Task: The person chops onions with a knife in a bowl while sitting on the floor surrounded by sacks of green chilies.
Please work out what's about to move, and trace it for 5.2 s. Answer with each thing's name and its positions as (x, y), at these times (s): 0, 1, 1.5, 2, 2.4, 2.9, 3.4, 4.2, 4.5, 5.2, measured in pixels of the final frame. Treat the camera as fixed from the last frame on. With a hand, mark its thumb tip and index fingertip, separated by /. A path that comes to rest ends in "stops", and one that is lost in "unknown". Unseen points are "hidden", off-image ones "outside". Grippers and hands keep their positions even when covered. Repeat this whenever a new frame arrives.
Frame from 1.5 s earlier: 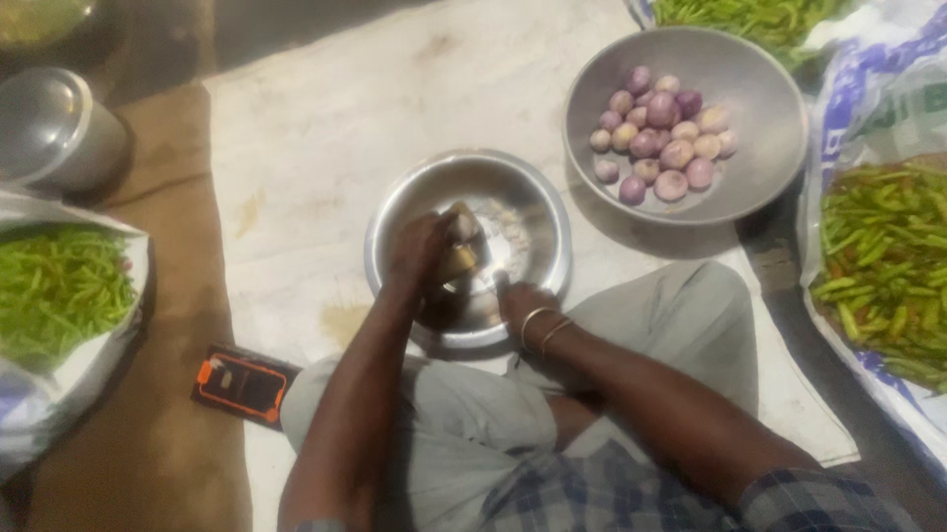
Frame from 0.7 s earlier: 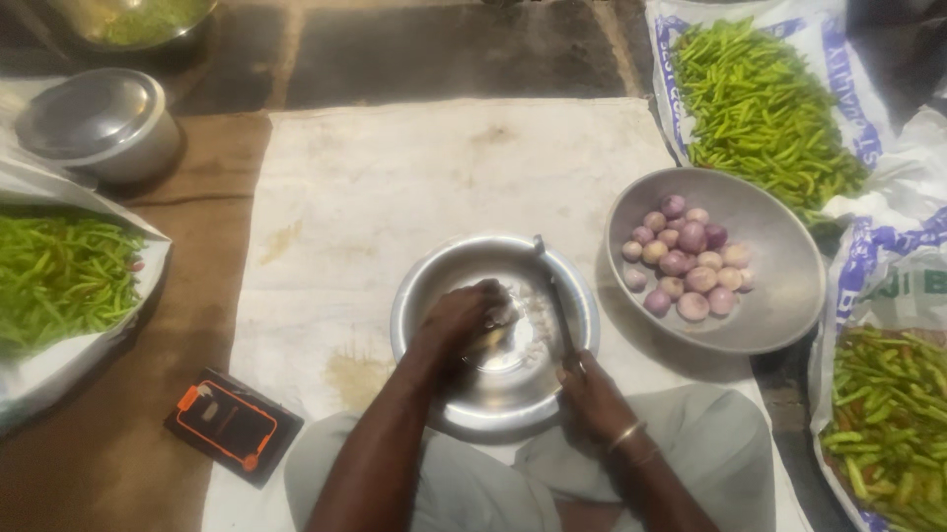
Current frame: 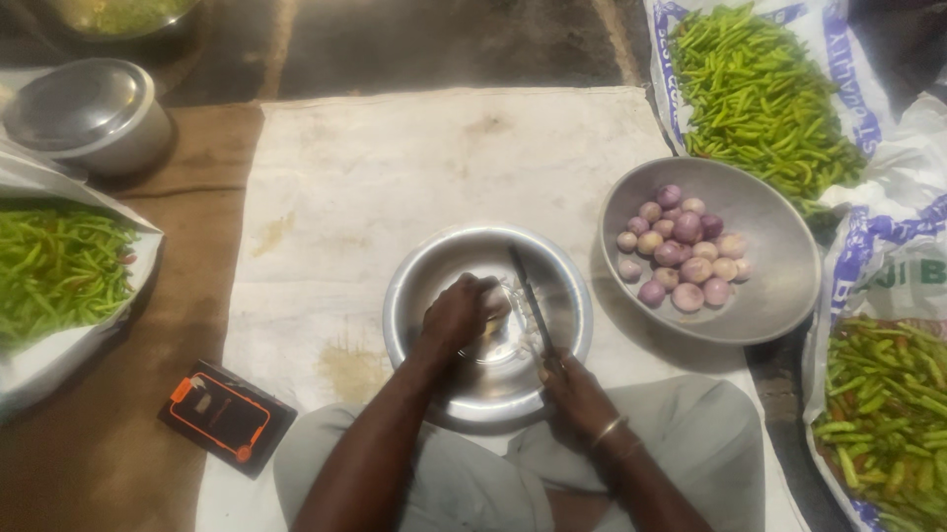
long kitchen knife: (533, 310) (513, 303) (511, 295) (509, 293) (509, 295) (505, 286) (507, 291) (498, 298) (510, 294) (510, 302)
pale peeled onion piece: (493, 300) (490, 286) stops
left hand: (498, 303)/(496, 281) (489, 293)/(490, 274) (488, 293)/(486, 274) (484, 289)/(483, 271) (487, 289)/(484, 279) (485, 287)/(482, 282) (485, 293)/(480, 288) (484, 290)/(480, 286) (496, 293)/(487, 278) (490, 287)/(484, 272)
right hand: (543, 373)/(542, 358) (538, 373)/(544, 356) (531, 361)/(539, 345) (528, 358)/(537, 347) (525, 355)/(536, 342) (527, 354)/(537, 337) (531, 360)/(541, 343) (521, 361)/(529, 341) (533, 357)/(537, 349) (539, 364)/(544, 347)

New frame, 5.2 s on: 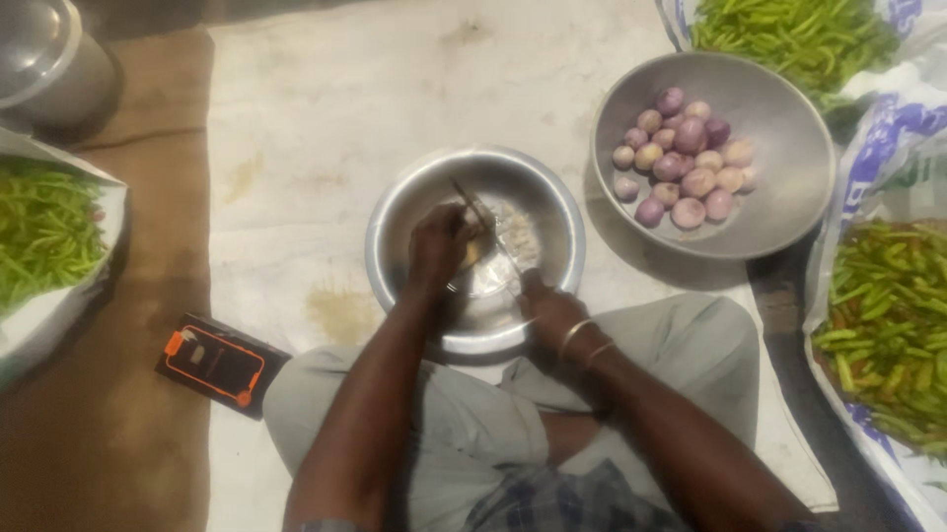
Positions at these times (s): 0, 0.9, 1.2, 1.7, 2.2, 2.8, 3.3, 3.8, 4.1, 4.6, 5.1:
long kitchen knife: (493, 235) (531, 251) (528, 265) (511, 272) (489, 254) (522, 244) (496, 243) (491, 247) (489, 245) (483, 257) (481, 253)
small wooden cutting block: (472, 248) (467, 224) (480, 238) (434, 245) (441, 253) (470, 247) stops
small purple onion: (650, 211) (650, 211) (650, 211) (650, 211) (656, 207) (458, 223) (468, 219) stops
left hand: (472, 221)/(464, 205) (493, 229)/(492, 208) (477, 267)/(462, 206) (543, 234)/(538, 190) (664, 215)/(662, 190) (474, 228)/(463, 200) (470, 222)/(459, 170) (473, 221)/(474, 200) (474, 219)/(472, 215) (466, 218)/(467, 224) (445, 225)/(434, 204)
right hand: (525, 297)/(530, 280) (560, 323)/(564, 307) (564, 324)/(555, 295) (527, 319)/(532, 286) (509, 339)/(508, 327) (541, 311)/(536, 283) (525, 322)/(524, 286) (527, 350)/(526, 298) (521, 319)/(527, 296) (507, 303)/(512, 310) (506, 303)/(508, 299)

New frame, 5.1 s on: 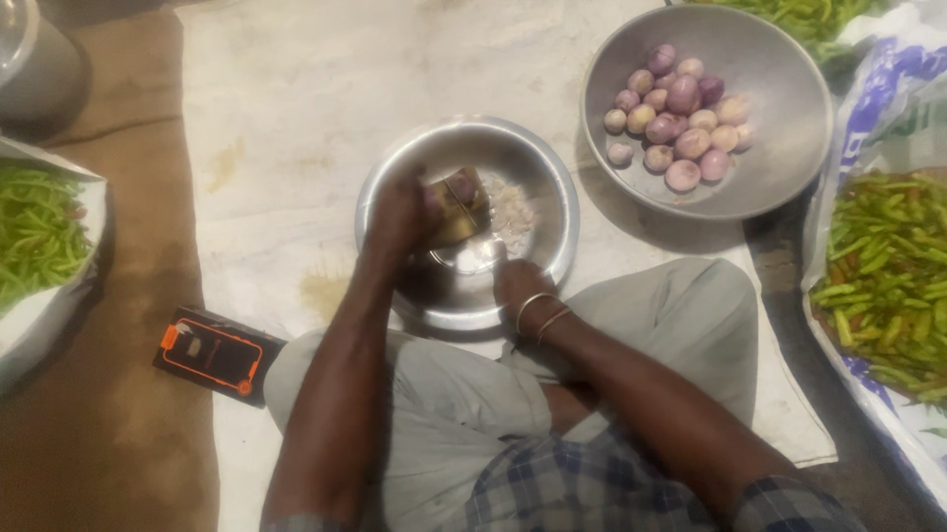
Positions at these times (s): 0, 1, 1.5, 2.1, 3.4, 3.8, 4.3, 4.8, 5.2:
long kitchen knife: (476, 226) (522, 184) (497, 195) (494, 212) (492, 212) (487, 208) (487, 214) stops
left hand: (439, 200)/(426, 179) (469, 195)/(449, 177) (482, 196)/(467, 183) (466, 192)/(465, 198) (458, 179)/(461, 186) (454, 175)/(460, 196) (453, 176)/(456, 188) (453, 175)/(459, 198) (456, 193)/(454, 196)
right hand: (504, 275)/(506, 271) (533, 260)/(537, 241) (519, 267)/(529, 251) (520, 269)/(526, 242) (520, 270)/(528, 243) (516, 265)/(519, 239) (507, 268)/(519, 246) (512, 268)/(516, 243) (506, 265)/(513, 235)

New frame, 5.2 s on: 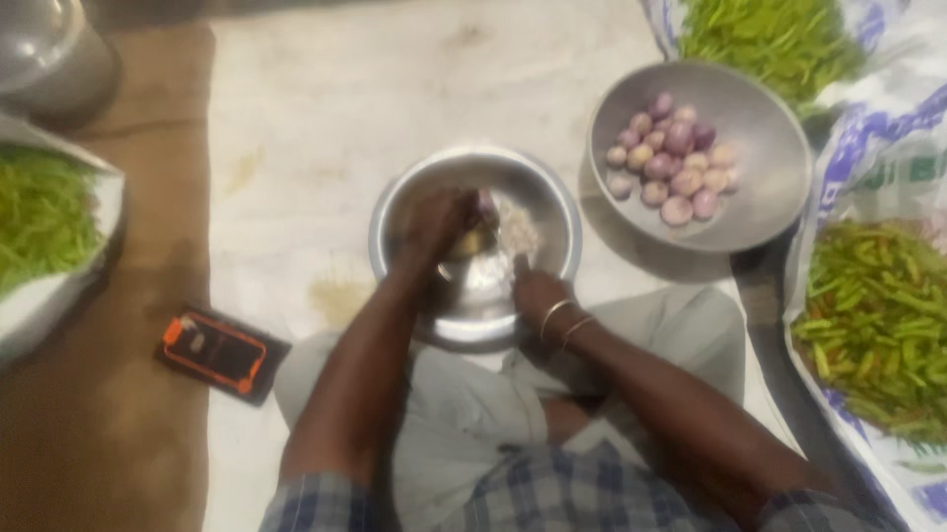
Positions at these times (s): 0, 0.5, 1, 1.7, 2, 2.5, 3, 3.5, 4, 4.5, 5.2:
long kitchen knife: (499, 235) (495, 230) (500, 228) (489, 225) (519, 218) (499, 221) (498, 218) (489, 214) (487, 218) (492, 230) (489, 232)
left hand: (475, 209)/(471, 212) (475, 203)/(477, 188) (477, 204)/(473, 207) (482, 206)/(479, 180) (479, 208)/(479, 175) (487, 213)/(483, 189) (480, 212)/(479, 196) (473, 214)/(472, 199) (472, 209)/(471, 197) (478, 211)/(471, 206) (472, 209)/(467, 196)
right hand: (513, 282)/(522, 255) (512, 278)/(524, 264) (522, 275)/(524, 253) (510, 272)/(518, 256) (529, 283)/(539, 264) (511, 283)/(516, 268) (515, 284)/(526, 271) (508, 277)/(517, 256) (511, 272)/(515, 249) (513, 284)/(518, 254) (509, 287)/(514, 263)

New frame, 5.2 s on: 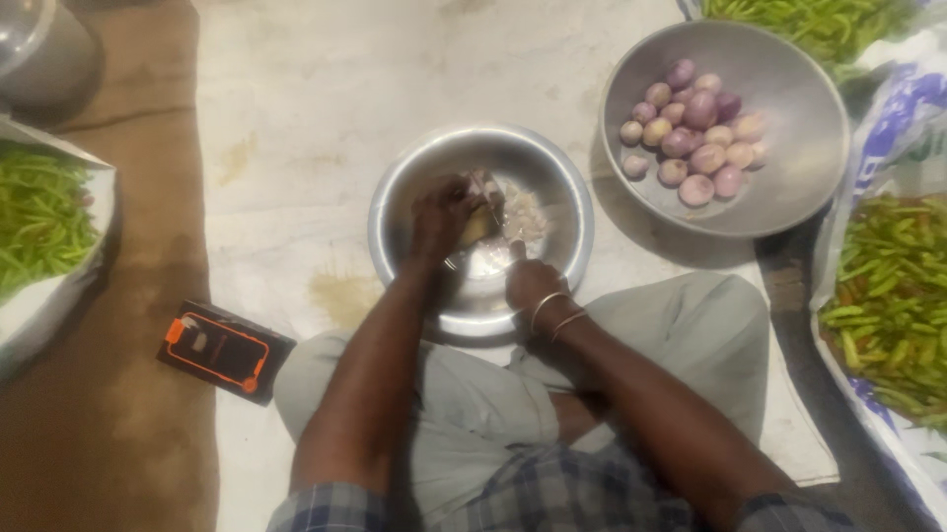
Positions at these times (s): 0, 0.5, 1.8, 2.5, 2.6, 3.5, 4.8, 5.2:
long kitchen knife: (496, 216) (521, 214) (498, 215) (494, 216) (493, 218) (509, 219) (528, 236) (522, 231)
right hand: (518, 273)/(523, 247) (537, 279)/(545, 266) (528, 286)/(534, 274) (527, 287)/(534, 266) (519, 289)/(528, 256) (539, 295)/(543, 286) (557, 293)/(553, 266) (547, 296)/(547, 277)

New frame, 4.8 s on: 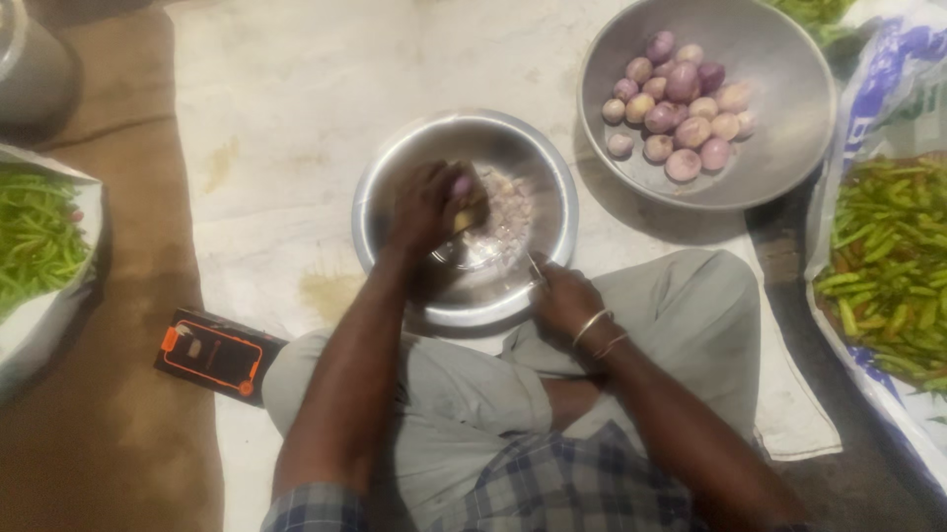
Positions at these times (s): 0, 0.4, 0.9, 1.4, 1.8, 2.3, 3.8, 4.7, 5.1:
long kitchen knife: (512, 229) (506, 225) (508, 206) (498, 203) (484, 201) (495, 211) (482, 209) (523, 183) (484, 202)
left hand: (462, 198)/(461, 167) (460, 205)/(459, 165) (472, 193)/(464, 141) (477, 186)/(479, 165) (457, 186)/(463, 179) (465, 185)/(470, 178) (463, 178)/(466, 182) (454, 194)/(468, 163) (464, 191)/(463, 174)
right hand: (543, 286)/(539, 258) (534, 289)/(535, 270) (534, 282)/(533, 238) (521, 272)/(533, 247) (508, 256)/(508, 230) (509, 263)/(527, 243) (502, 265)/(510, 239) (532, 257)/(539, 233) (509, 279)/(510, 260)

